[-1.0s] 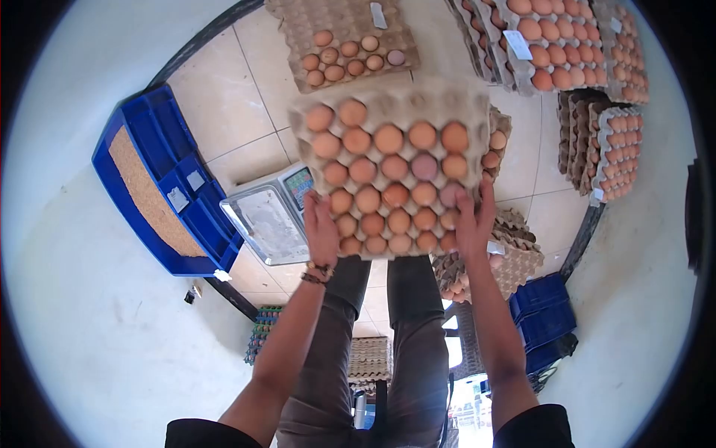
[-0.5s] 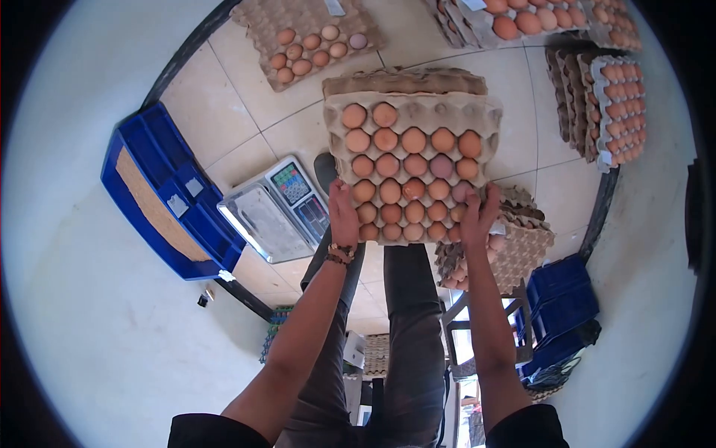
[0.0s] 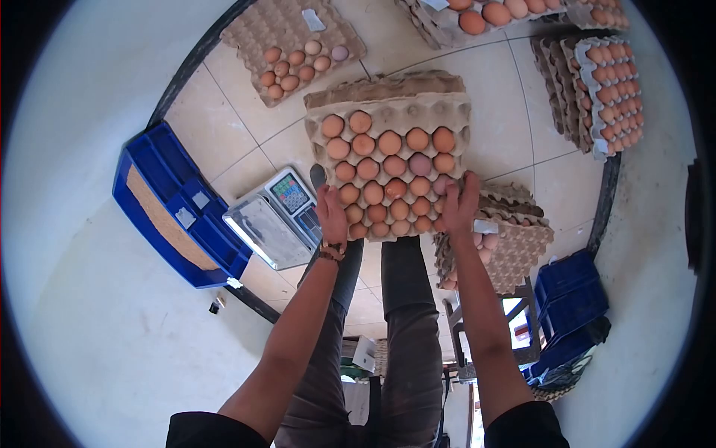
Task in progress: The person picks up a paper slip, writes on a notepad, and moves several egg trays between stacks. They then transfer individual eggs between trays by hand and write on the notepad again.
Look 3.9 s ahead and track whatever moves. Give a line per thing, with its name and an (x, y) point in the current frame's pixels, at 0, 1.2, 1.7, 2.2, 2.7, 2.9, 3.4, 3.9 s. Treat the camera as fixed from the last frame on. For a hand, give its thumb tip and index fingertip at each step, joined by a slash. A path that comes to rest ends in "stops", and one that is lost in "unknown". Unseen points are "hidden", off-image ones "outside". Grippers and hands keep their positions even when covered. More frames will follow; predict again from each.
cardboard egg tray with ten eggs and a paper slip: (290, 40) (290, 40) (290, 40) (290, 40) (291, 49) (283, 51) (229, 73) (396, 179)
left hand: (332, 187)/(333, 183) (314, 165)/(325, 163) (322, 166)/(333, 163) (255, 118)/(254, 115) (245, 71)/(254, 76) (234, 71)/(249, 74) (169, 134)/(191, 119) (319, 210)/(330, 202)
right hand: (450, 184)/(464, 171) (466, 160)/(468, 156) (473, 156)/(474, 152) (329, 42)/(334, 31) (308, 26)/(332, 6) (294, 34)/(315, 10) (238, 43)/outside (433, 210)/(472, 188)

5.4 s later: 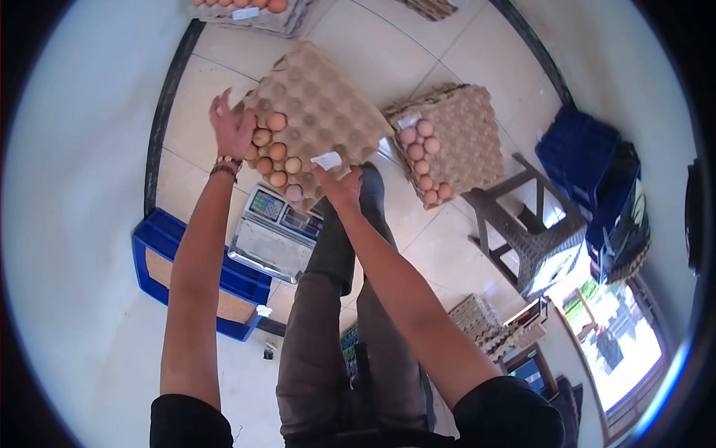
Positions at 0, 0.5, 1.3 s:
left hand: (255, 108)/(231, 89) (356, 257)/(344, 233) (553, 270)/(555, 259)
right hand: (314, 168)/(356, 168) (416, 259)/(417, 262) (557, 284)/(557, 281)

